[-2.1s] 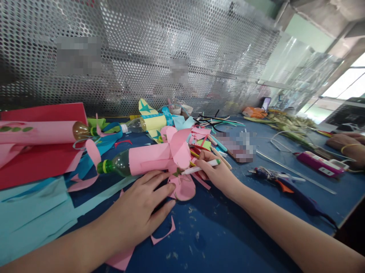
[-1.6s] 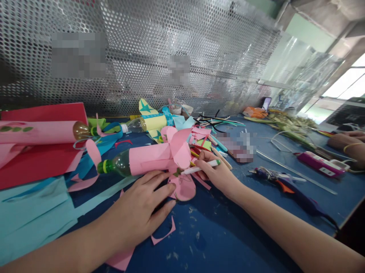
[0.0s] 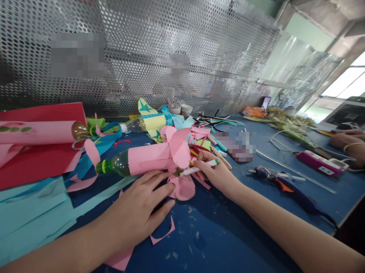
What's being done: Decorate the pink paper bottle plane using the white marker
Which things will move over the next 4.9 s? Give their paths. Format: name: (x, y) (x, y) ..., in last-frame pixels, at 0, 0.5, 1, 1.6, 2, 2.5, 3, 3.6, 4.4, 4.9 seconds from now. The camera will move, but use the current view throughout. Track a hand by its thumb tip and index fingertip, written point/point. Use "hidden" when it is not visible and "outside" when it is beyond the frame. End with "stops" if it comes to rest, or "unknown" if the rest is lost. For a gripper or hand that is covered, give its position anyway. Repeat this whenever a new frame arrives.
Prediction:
left hand: (171, 199)/(177, 189) (172, 200)/(176, 190) (172, 200)/(177, 191) (172, 199)/(176, 190) (172, 199)/(177, 190) (176, 206)/(178, 189) (185, 207)/(185, 188) (185, 206)/(184, 193) stops

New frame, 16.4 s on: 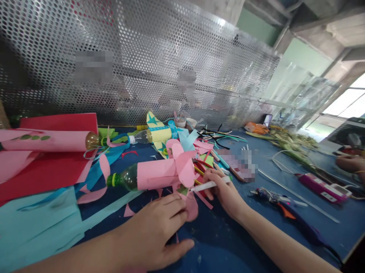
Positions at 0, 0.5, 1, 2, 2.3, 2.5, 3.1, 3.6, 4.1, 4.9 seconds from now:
left hand: (195, 243)/(192, 221) (196, 247)/(192, 223) (194, 237)/(190, 227) (195, 234)/(191, 222) stops
right hand: (205, 171)/(207, 185) (197, 182)/(205, 185) (195, 182)/(206, 189) (195, 183)/(205, 189) (195, 183)/(206, 189) (194, 183)/(205, 188) (196, 181)/(206, 189) (196, 181)/(207, 188) (197, 181)/(208, 189) (195, 184)/(207, 190)

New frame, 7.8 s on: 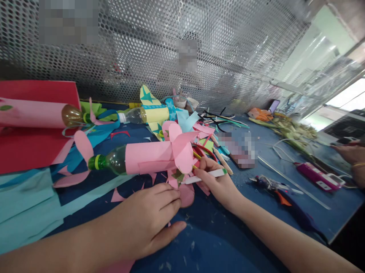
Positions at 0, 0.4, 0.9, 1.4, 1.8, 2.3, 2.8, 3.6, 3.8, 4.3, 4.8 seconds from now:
left hand: (188, 223)/(187, 207) (187, 222)/(186, 208) (186, 222)/(187, 207) (187, 222)/(186, 206) (187, 221)/(187, 207) (187, 220)/(186, 207) (187, 221)/(186, 208) (185, 216)/(181, 204) (186, 219)/(189, 201) stops
right hand: (191, 171)/(204, 177) (192, 170)/(204, 176) (191, 168)/(204, 176) (190, 169)/(204, 177) (191, 169)/(204, 177) (193, 169)/(204, 176) (193, 168)/(204, 175) (203, 160)/(206, 170) (197, 163)/(205, 172) (193, 165)/(206, 173) (193, 165)/(205, 173)

